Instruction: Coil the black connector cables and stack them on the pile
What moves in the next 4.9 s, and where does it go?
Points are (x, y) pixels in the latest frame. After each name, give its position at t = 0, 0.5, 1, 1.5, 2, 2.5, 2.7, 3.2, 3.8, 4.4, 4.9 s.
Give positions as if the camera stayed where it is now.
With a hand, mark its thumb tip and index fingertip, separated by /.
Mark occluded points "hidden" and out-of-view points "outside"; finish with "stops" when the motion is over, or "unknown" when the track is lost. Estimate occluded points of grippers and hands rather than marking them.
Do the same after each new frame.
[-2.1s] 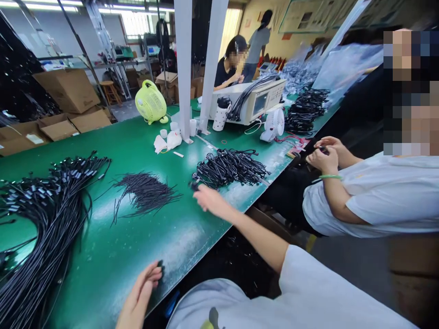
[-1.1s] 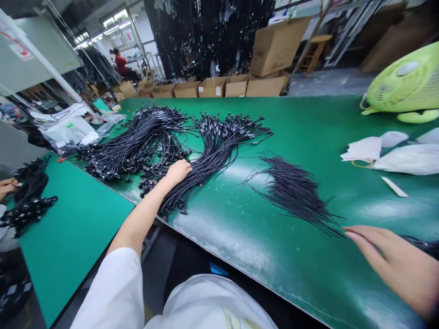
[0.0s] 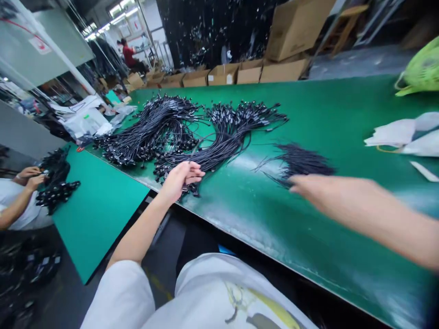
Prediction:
black connector cable: (230, 175) (241, 168) (273, 206) (262, 193) (283, 204) (283, 230) (284, 234) (272, 206) (260, 192) (265, 230) (280, 216)
left hand: (191, 164)/(197, 169) (211, 164)/(220, 168) (274, 210)/(271, 218) (242, 181)/(252, 197) (266, 201)/(268, 215) (280, 227)/(276, 241) (288, 229)/(289, 243) (271, 204)/(270, 221) (262, 195)/(257, 207) (268, 231)/(263, 237) (278, 219)/(268, 227)
right hand: (298, 179)/(303, 183) (321, 191)/(309, 187) (283, 207)/(283, 210) (281, 191)/(276, 201) (304, 186)/(293, 198) (286, 190)/(284, 191) (289, 189)/(283, 192) (286, 192)/(281, 186) (263, 221)/(248, 218) (270, 232)/(274, 234) (312, 202)/(302, 198)

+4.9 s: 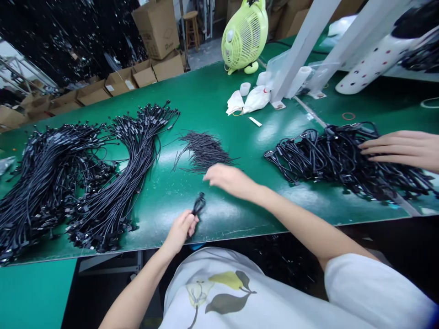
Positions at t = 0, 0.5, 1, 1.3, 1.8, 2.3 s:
black connector cable: (198, 207) (192, 195) (192, 195) (193, 205) (172, 202) (184, 226)
black twist tie: hidden (202, 188) (193, 192) (186, 195) (175, 199) hidden
left hand: (195, 212)/(196, 220) (192, 202)/(195, 199) (190, 206)/(195, 198) (194, 209)/(195, 199) (167, 194)/(178, 193) (189, 213)/(194, 219)
right hand: (209, 183)/(206, 181) (207, 184)/(206, 185) (190, 217)/(189, 215) (190, 221)/(196, 216) (178, 202)/(181, 209) (187, 217)/(193, 222)

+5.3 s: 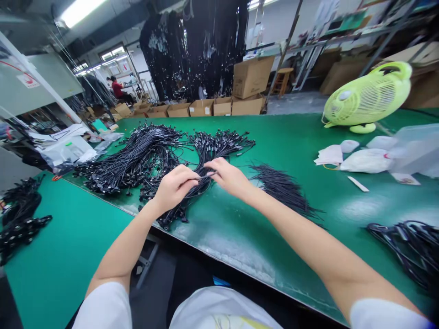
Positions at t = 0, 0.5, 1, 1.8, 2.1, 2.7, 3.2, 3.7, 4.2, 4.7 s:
black connector cable: (204, 177) (224, 142) (232, 205) (223, 187) (219, 185) (250, 219) (253, 227) (273, 245) (263, 243) (261, 256)
left hand: (194, 177)/(197, 177) (155, 171)/(157, 176) (225, 198)/(231, 203) (198, 189)/(209, 193) (196, 194)/(204, 185) (245, 212)/(249, 227) (260, 240)/(251, 249) (272, 241)/(273, 257) (264, 241)/(261, 251) (269, 254)/(261, 267)

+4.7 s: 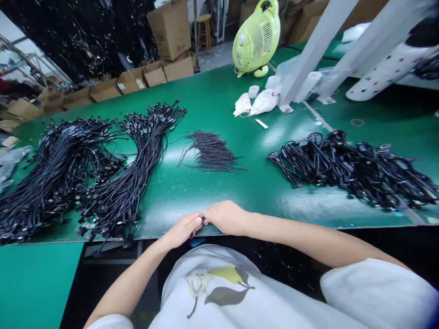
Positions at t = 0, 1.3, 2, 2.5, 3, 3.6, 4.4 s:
black connector cable: (202, 219) hidden (176, 183) (185, 184) (174, 219) (184, 196) (196, 197)
black twist tie: hidden hidden (178, 194) (181, 193) (174, 218) (184, 204) hidden
left hand: (203, 217)/(203, 229) (188, 203)/(195, 199) (179, 196)/(184, 184) (176, 194)/(187, 184) (164, 192)/(189, 199) (184, 205)/(186, 196) (200, 202)/(197, 196)
right hand: (207, 221)/(209, 221) (192, 208)/(186, 207) (185, 199)/(190, 205) (180, 195)/(189, 206) (179, 215)/(184, 220) (185, 204)/(191, 211) (197, 180)/(191, 182)

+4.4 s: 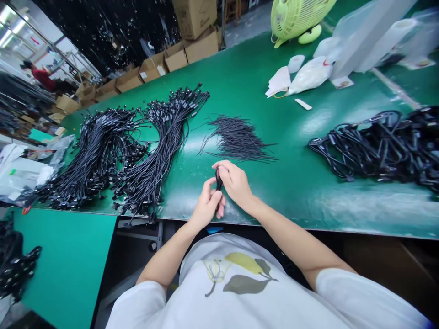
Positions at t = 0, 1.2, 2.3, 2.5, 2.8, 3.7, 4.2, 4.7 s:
black connector cable: hidden (167, 155) (158, 139) (160, 157) (189, 188) (193, 188) (202, 188) (214, 204)
left hand: (223, 189)/(219, 184) (163, 163)/(169, 159) (107, 188)/(111, 191) (103, 187)/(109, 190) (181, 195)/(191, 196) (183, 189)/(193, 193) (193, 189)/(201, 192) (214, 200)/(222, 202)

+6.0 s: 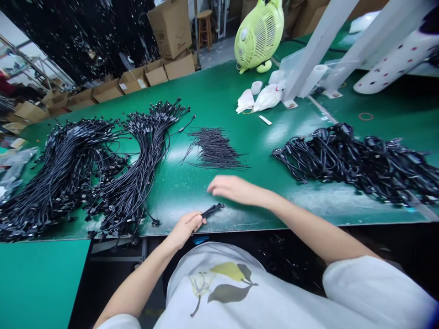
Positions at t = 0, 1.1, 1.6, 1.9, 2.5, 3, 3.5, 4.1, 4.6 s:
black connector cable: (210, 212) (197, 191) (191, 203) (189, 199) (184, 190) (180, 207) (188, 187) (171, 191) (277, 157)
black twist tie: hidden (189, 194) (187, 194) (186, 193) (183, 193) (181, 208) (188, 193) hidden hidden
left hand: (203, 212)/(203, 222) (195, 196)/(202, 196) (196, 205)/(199, 194) (194, 204)/(202, 194) (173, 190)/(187, 189) (169, 192)/(190, 198) (192, 207)/(187, 203) (177, 192)/(186, 200) (169, 195)/(161, 181)
right hand: (215, 187)/(213, 188) (206, 202)/(208, 204) (198, 210)/(199, 206) (202, 204)/(205, 204) (184, 196)/(192, 202) (185, 205)/(193, 211) (190, 193)/(195, 200) (197, 203)/(198, 206) (272, 160)/(268, 167)

